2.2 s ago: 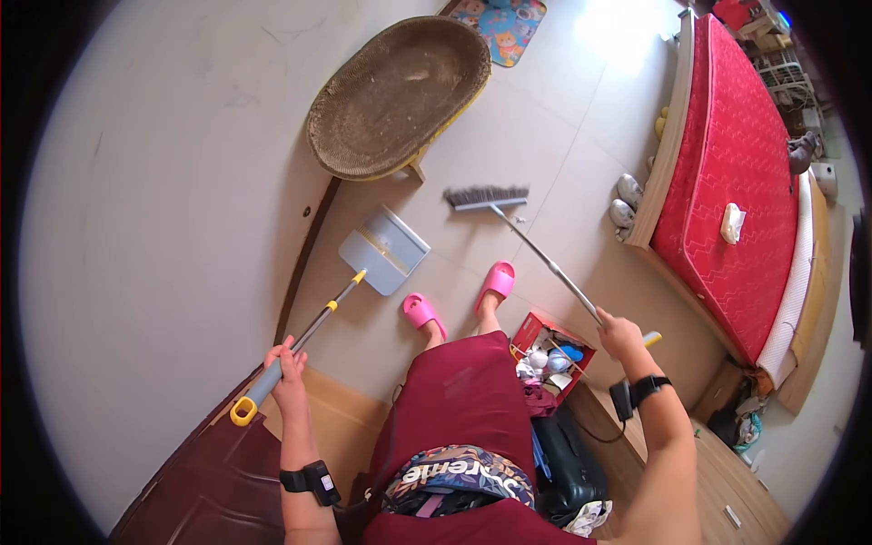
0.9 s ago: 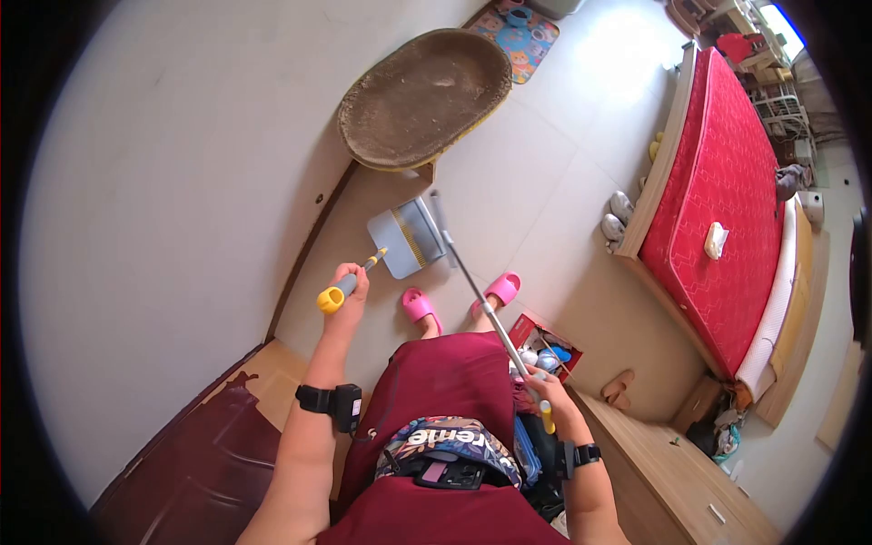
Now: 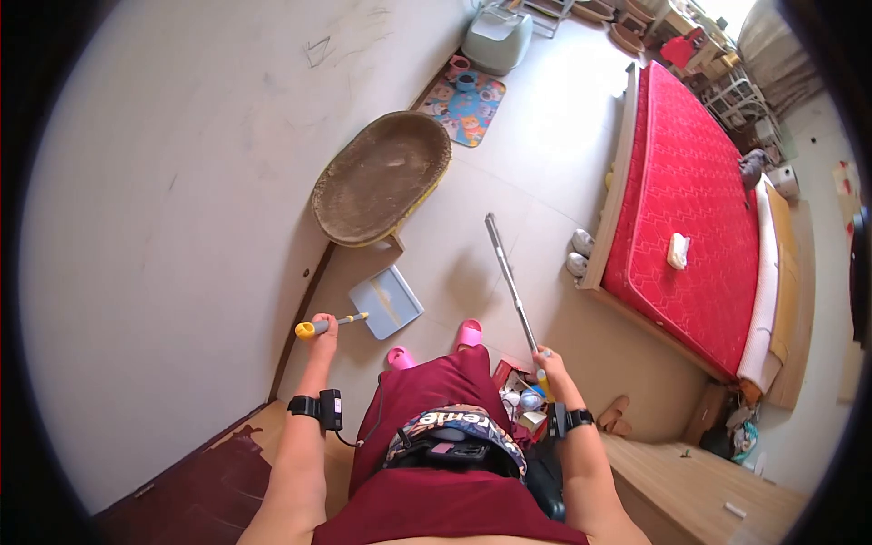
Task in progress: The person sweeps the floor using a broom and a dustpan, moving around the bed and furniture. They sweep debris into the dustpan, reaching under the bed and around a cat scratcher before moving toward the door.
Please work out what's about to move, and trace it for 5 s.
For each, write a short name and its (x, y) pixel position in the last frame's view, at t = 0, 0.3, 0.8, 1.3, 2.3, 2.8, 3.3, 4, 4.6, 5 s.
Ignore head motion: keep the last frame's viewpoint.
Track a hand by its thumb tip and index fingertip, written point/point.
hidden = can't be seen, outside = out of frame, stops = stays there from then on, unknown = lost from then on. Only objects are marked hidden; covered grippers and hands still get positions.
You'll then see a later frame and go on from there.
long-handled broom: (511, 283) (500, 228) (463, 308) (516, 343) (367, 297) (327, 327) (346, 360) (299, 397) (339, 411) (376, 468)
gray and yellow long-handled dustpan: (376, 308) (387, 291) (373, 294) (340, 335) (304, 390) (310, 399) (358, 435) (386, 449) (409, 456) (428, 445)
left hand: (333, 319)/(330, 322) (333, 319)/(332, 322) (320, 340)/(321, 342) (282, 399)/(285, 398) (300, 457)/(303, 457) (354, 473)/(358, 473) (434, 476)/(438, 473) (466, 460)/(470, 456) (486, 446)/(489, 441) (505, 425)/(507, 419)
right hand: (533, 351)/(532, 347) (516, 280)/(519, 278) (525, 363)/(525, 351) (528, 390)/(529, 385) (403, 331)/(407, 322) (380, 305)/(379, 295) (376, 317)/(373, 309) (299, 349)/(296, 344) (303, 361)/(301, 363) (352, 431)/(351, 433)

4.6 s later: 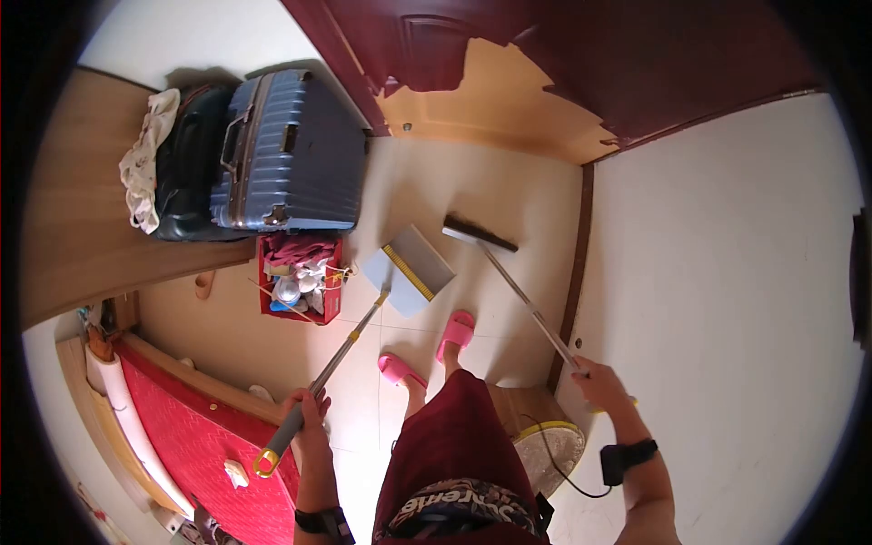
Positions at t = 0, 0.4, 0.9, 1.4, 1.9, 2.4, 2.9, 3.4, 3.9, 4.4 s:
long-handled broom: (515, 287) (436, 204) (453, 296) (538, 298) (524, 313) (540, 349) (463, 383) (356, 362) (482, 391) (440, 376)
gray and yellow long-handled dustpan: (395, 282) (375, 311) (343, 353) (348, 367) (354, 356) (350, 366) (321, 386) (312, 411) (320, 428) (344, 428)
left hand: (305, 396)/(306, 392) (304, 422)/(305, 419) (297, 448)/(299, 444) (294, 459)/(296, 456) (284, 454)/(287, 450) (275, 451)/(276, 446) (275, 458)/(277, 454) (273, 489)/(275, 486) (277, 503)/(279, 500) (279, 505)/(281, 501)
right hand: (576, 377)/(578, 357) (490, 269)/(491, 252) (546, 352)/(540, 332) (617, 384)/(620, 364) (539, 398)/(548, 383) (534, 425)/(539, 417) (485, 476)/(491, 462) (416, 412)/(420, 429) (535, 455)/(534, 465) (490, 431)/(491, 443)

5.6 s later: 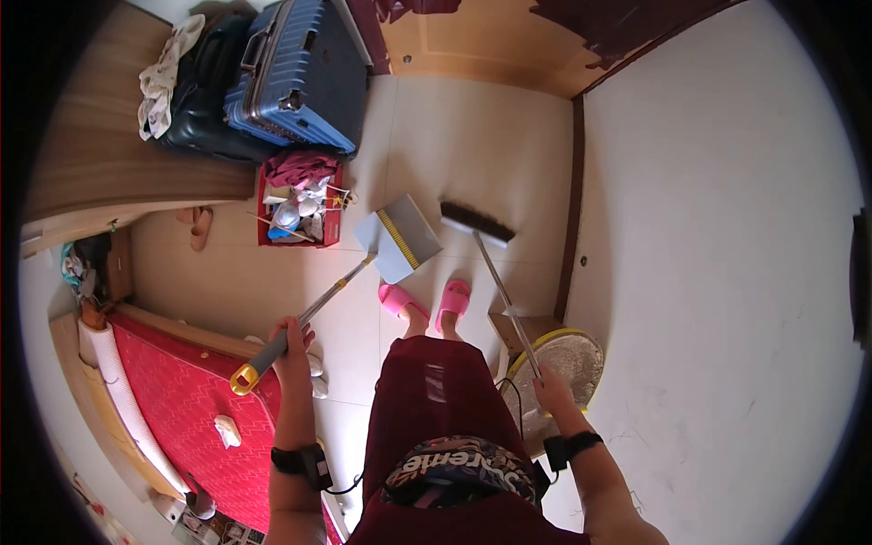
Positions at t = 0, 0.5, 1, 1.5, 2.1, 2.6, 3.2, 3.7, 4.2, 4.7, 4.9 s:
long-handled broom: (499, 283) (539, 289) (429, 278) (440, 264) (414, 263) (494, 313) (435, 282) (526, 334) (519, 336) (444, 340) (402, 346)
gray and yellow long-handled dustpan: (386, 248) (383, 222) (371, 194) (365, 189) (364, 203) (362, 211) (351, 224) (369, 268) (322, 336) (231, 407) (216, 426)
left hand: (292, 321)/(294, 321) (297, 262)/(297, 263) (347, 205)/(341, 203) (358, 206)/(352, 203) (354, 215)/(348, 209) (346, 215)/(340, 212) (332, 211)/(327, 207) (235, 280)/(243, 277) (200, 460)/(209, 455) (206, 501)/(212, 497) (204, 495)/(211, 490)
right hand: (536, 378)/(542, 363) (530, 377)/(534, 371) (423, 352)/(425, 347) (428, 342)/(433, 336) (425, 347)/(424, 341) (475, 371)/(479, 366) (459, 382)/(454, 378) (545, 427)/(540, 421) (553, 388)/(550, 388) (485, 393)/(488, 379) (455, 395)/(461, 389)

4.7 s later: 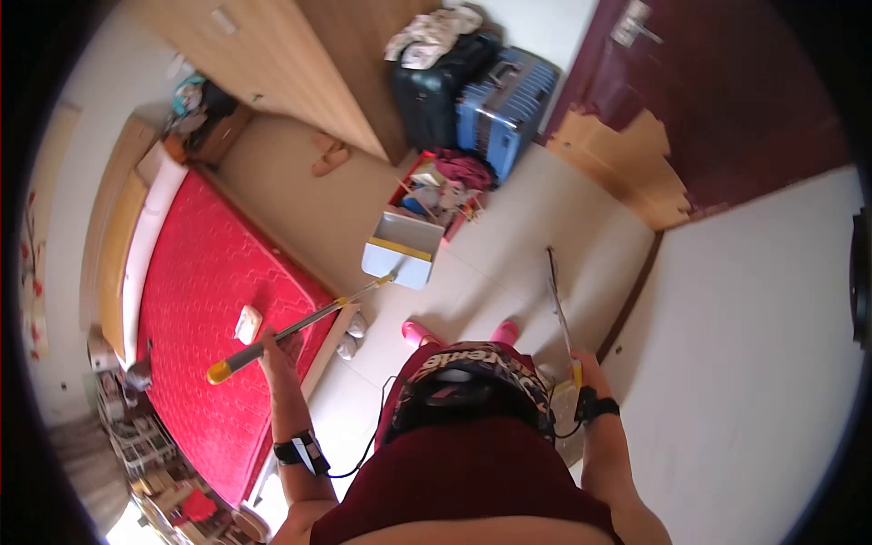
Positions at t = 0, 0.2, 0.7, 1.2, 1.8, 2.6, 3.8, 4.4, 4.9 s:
long-handled broom: (560, 311) (524, 306) (399, 272) (319, 179) (255, 130) (207, 117) (207, 129) (214, 141) (218, 121)
gray and yellow long-handled dustpan: (396, 262) (349, 273) (285, 257) (242, 193) (203, 170) (190, 154) stops
left hand: (267, 326)/(274, 329) (252, 327)/(260, 330) (226, 307)/(235, 309) (194, 254)/(202, 259) (178, 209)/(182, 211) (182, 174)/(183, 177) stops
right hand: (569, 358)/(573, 351) (545, 355)/(547, 356) (460, 313)/(466, 311) (359, 171)/(368, 178) (278, 125)/(284, 128) (220, 107)/(224, 108) (217, 112)/(221, 111) (227, 113)/(229, 114) (230, 107)/(233, 106)

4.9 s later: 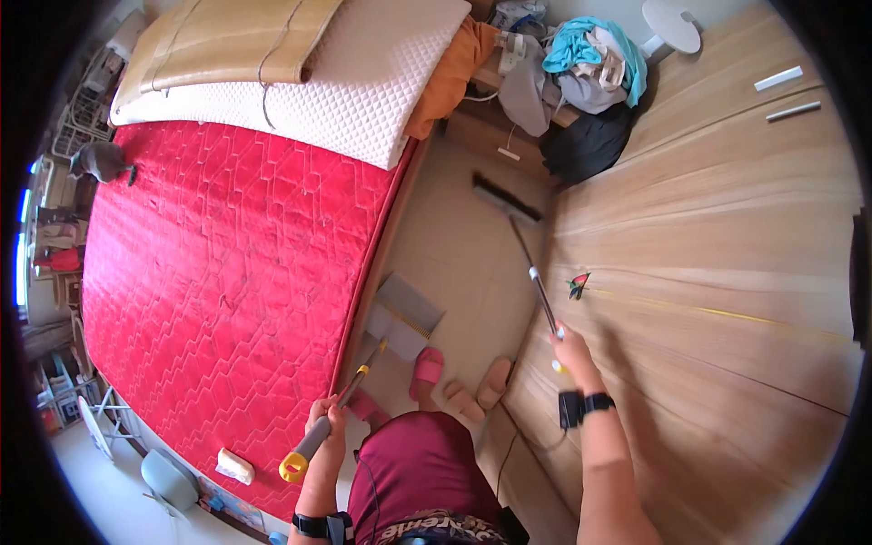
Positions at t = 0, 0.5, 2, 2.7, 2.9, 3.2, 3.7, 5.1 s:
long-handled broom: (527, 259) (473, 378) (470, 335) (448, 463) (463, 451) (476, 428) (445, 466) (461, 477)
gray and yellow long-handled dustpan: (395, 326) (393, 351) (383, 447) (370, 484) (357, 493) (352, 500) (353, 512) (364, 518)
tan slipper: (463, 402) (463, 402) (463, 402) (463, 402) (463, 402) (463, 402) (463, 402) (471, 442)
left hand: (333, 406)/(336, 406) (337, 433)/(338, 429) (340, 520)/(340, 516) outside/(329, 542) outside stops
right hand: (551, 338)/(556, 324) (506, 465)/(511, 452) (480, 389)/(488, 375) (504, 511)/(503, 496) (511, 511)/(513, 496) (475, 474)/(485, 463) (460, 519)/(467, 505) (464, 530)/(473, 518)

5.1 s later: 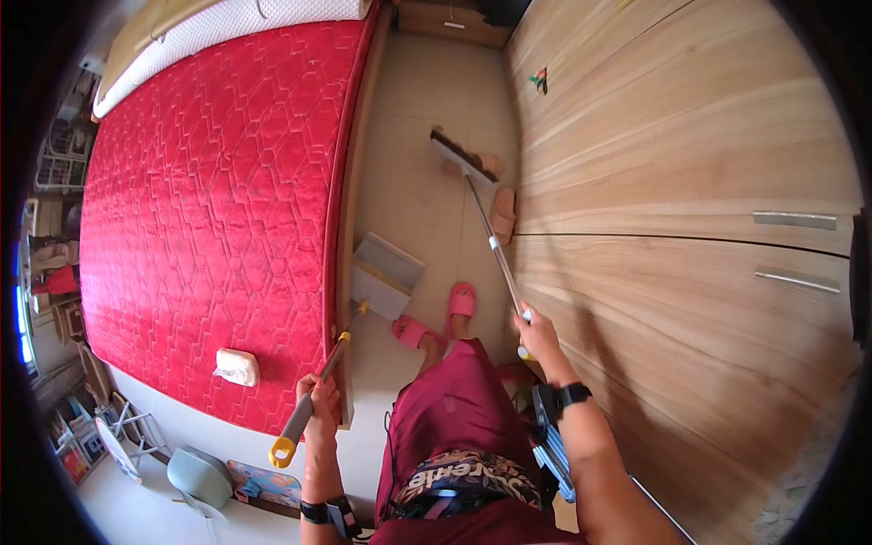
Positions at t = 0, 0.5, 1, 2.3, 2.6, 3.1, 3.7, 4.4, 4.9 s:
long-handled broom: (489, 232) (510, 279) (511, 239) (486, 258) (491, 288) (498, 268) (473, 268) (445, 273) (440, 303)
gray and yellow long-handled dustpan: (377, 286) (377, 278) (382, 276) (379, 275) (376, 281) (375, 285) (375, 301) (390, 332) (360, 384)
tan slipper: (482, 162) (475, 139) stops
left hand: (319, 380)/(319, 379) (320, 379)/(322, 378) (323, 379)/(323, 377) (328, 377)/(326, 377) (328, 379)/(326, 378) (329, 383)/(327, 381) (343, 404)/(345, 402) (365, 448)/(366, 445) (357, 485)/(356, 480)
right hand: (518, 319)/(523, 304) (550, 387)/(555, 371) (547, 353)/(548, 340) (518, 337)/(521, 326) (533, 375)/(535, 362) (538, 353)/(538, 343) (537, 340)/(536, 327) (523, 309)/(514, 294) (523, 334)/(516, 317)

